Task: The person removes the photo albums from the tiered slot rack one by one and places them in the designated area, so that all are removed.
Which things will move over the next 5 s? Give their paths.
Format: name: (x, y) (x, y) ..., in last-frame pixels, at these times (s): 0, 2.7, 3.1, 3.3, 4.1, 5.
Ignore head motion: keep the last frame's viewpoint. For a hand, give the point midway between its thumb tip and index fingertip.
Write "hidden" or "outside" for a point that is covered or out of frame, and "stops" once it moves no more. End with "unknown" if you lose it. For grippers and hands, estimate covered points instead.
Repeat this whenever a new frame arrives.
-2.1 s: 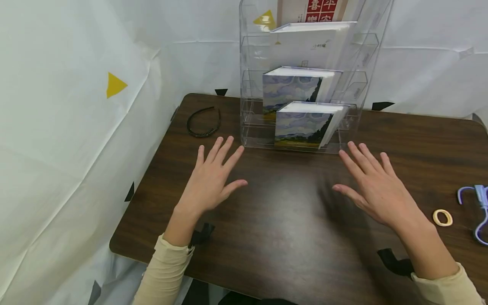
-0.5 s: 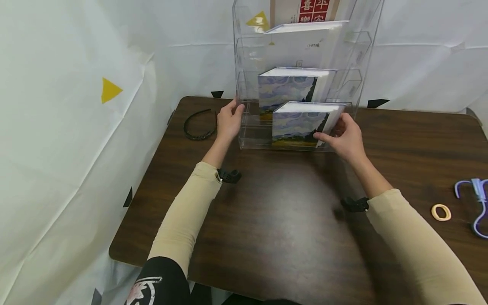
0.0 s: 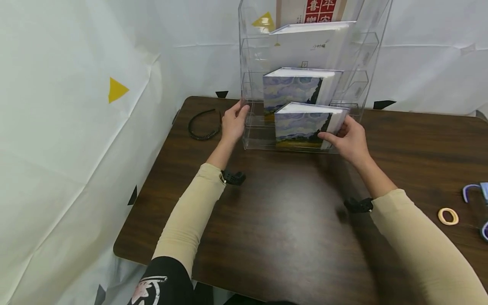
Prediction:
landscape painting photo album: (307, 127) (400, 141) stops
landscape painting photo album: (297, 94) (297, 94) (297, 94) (297, 94) (298, 98) (326, 78)
right hand: (323, 129) (417, 148) (407, 120) (362, 103) (315, 106) (339, 92)

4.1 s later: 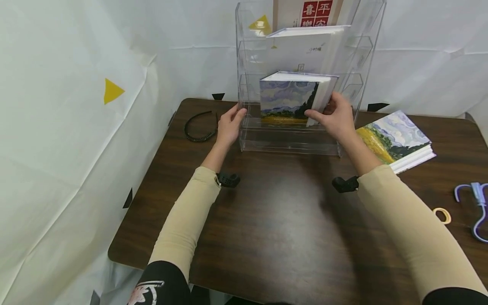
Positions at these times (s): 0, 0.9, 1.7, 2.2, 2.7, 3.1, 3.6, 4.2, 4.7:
landscape painting photo album: (294, 100) (322, 81) hidden hidden (373, 205) stops
right hand: (311, 108) (335, 94) unknown

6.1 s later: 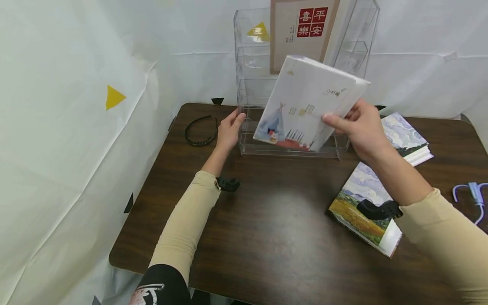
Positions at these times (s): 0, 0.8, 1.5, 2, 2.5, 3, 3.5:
white photo album with tent illustration: (307, 106) (286, 191) stops
right hand: (322, 112) (299, 180) (304, 175) (312, 162) (347, 114) (342, 114) (342, 115)

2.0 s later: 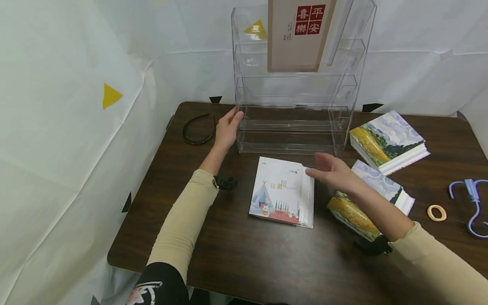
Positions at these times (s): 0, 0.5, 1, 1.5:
right hand: (310, 161) (345, 112) (340, 112) (340, 113)

